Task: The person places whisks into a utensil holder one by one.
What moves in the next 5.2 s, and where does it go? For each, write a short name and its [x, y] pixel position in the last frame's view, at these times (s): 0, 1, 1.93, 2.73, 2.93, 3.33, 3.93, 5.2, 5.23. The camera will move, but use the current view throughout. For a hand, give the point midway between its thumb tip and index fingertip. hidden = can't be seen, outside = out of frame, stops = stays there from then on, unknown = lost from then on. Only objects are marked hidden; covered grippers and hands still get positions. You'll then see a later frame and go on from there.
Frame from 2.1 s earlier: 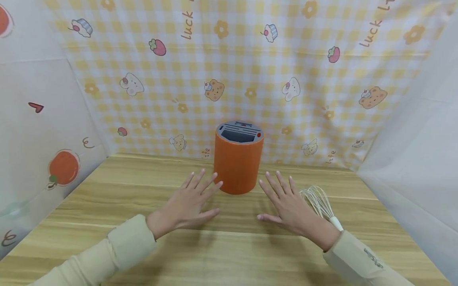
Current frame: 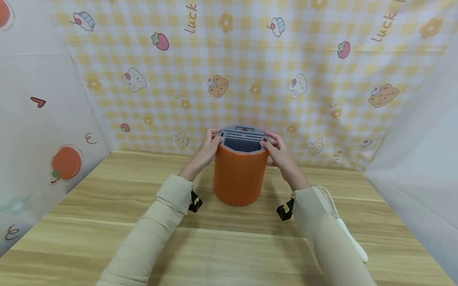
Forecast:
orange utensil holder with gray top: [240, 168] [245, 184] [246, 191] stops
white whisk: [327, 222] [327, 222] [327, 222] [327, 222] [327, 222] [329, 226] [329, 226] [342, 147] [339, 147]
left hand: [219, 133] [221, 148] [222, 154] stops
right hand: [261, 136] [269, 148] [272, 155] [329, 190] [330, 206] [327, 225] [326, 226] [327, 151] [325, 151]

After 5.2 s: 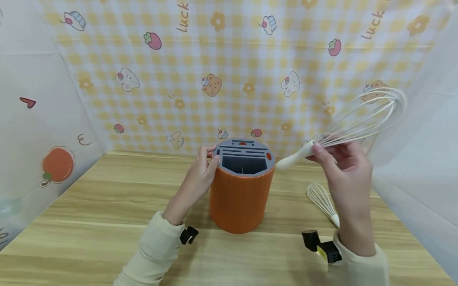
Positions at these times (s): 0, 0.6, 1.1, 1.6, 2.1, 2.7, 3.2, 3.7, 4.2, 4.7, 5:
white whisk: [328, 139] [261, 152] [247, 160] [240, 165] [235, 161] stops
white whisk: [334, 217] [334, 217] [334, 217] [334, 217] [334, 217] [334, 217] [334, 217] [333, 221] [335, 216] [329, 182] [327, 162]
right hand: [315, 145] [254, 157] [246, 156] [241, 159] [243, 158] [299, 158] unknown

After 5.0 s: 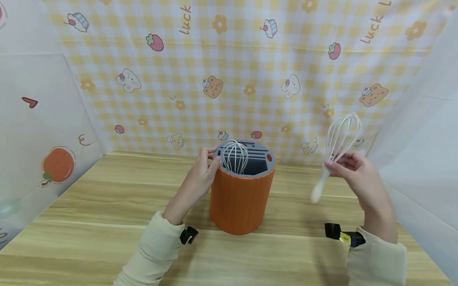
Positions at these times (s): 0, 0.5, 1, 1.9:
white whisk: [331, 160] [322, 141] [289, 147] [256, 162]
right hand: [328, 161] [316, 146] [282, 150] [265, 152]

